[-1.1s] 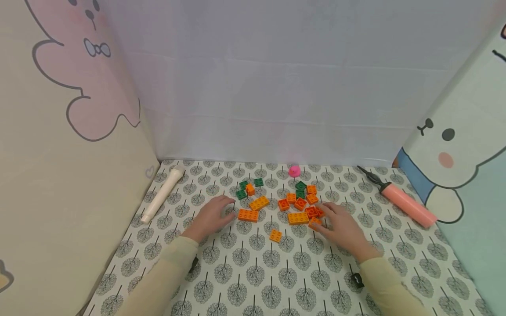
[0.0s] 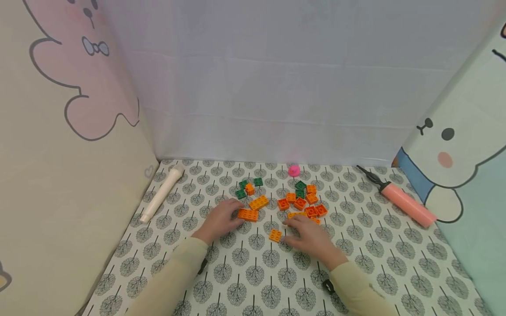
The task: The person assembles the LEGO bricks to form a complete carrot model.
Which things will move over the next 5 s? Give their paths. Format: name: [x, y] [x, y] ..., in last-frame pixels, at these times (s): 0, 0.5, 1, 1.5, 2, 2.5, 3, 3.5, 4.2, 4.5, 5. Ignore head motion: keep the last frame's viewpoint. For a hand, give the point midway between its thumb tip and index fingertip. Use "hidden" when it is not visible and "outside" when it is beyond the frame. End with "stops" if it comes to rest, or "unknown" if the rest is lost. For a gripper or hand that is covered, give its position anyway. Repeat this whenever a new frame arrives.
long orange brick: [248, 214] [248, 215] [248, 215] [246, 218] [248, 224] [259, 229] [264, 230] stops
left hand: [243, 214] [246, 215] [246, 216] [243, 219] [244, 226] [255, 232] [260, 233] stops
right hand: [281, 232] [274, 237] [270, 236] [269, 235] stops

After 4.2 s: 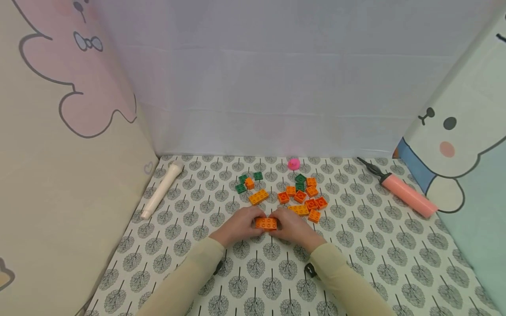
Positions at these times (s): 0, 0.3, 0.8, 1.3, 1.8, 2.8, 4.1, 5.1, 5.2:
long yellow-orange brick: [259, 197] [259, 197] [259, 197] [259, 197] [259, 197] [259, 197] [259, 196] [255, 209] [255, 210]
left hand: [264, 227] [265, 226] [265, 226] [265, 226] [266, 227] [269, 221] [261, 195] [258, 209] [258, 211]

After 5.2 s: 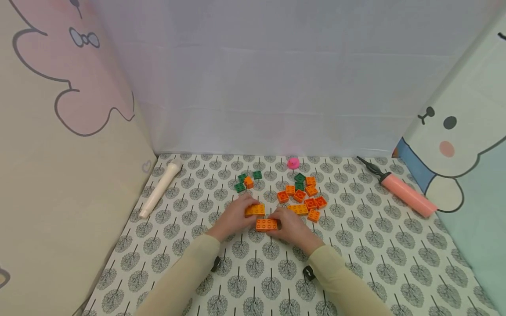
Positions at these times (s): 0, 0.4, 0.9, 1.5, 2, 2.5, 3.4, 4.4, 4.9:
long yellow-orange brick: [255, 210] [254, 214] [255, 220] stops
left hand: [258, 211] [257, 215] [258, 222] [261, 224] stops

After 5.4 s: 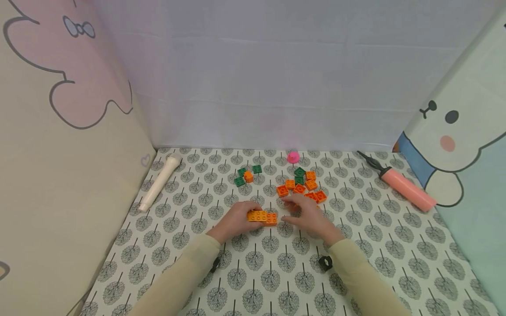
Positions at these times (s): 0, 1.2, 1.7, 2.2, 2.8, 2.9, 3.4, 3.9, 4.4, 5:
long yellow-orange brick: hidden [298, 204] [295, 204] [283, 211] [278, 215] stops
right hand: [280, 210] [293, 205] [289, 206] [277, 214] [273, 217] stops

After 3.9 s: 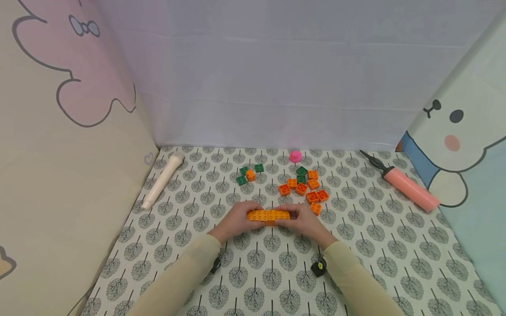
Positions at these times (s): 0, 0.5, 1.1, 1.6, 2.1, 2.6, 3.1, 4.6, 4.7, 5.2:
small orange square brick: [251, 175] [251, 175] [251, 175] [251, 175] [251, 175] [251, 175] [251, 175] [252, 181] [252, 182] [249, 189]
left hand: [264, 219] [264, 220] [264, 220] [264, 220] [268, 218] [264, 202] [249, 177] [251, 182] [251, 183] [249, 191]

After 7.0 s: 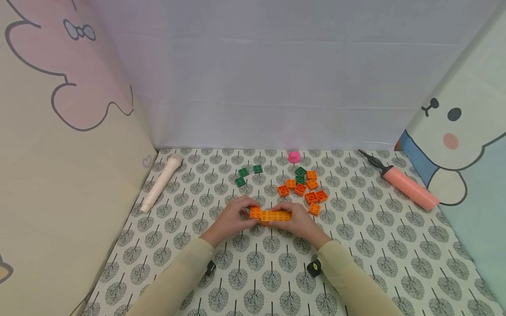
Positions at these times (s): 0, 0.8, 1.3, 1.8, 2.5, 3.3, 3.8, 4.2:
right hand: [268, 218] [268, 219] [268, 218] [267, 219] [267, 218] [274, 215] [305, 207] [317, 208]

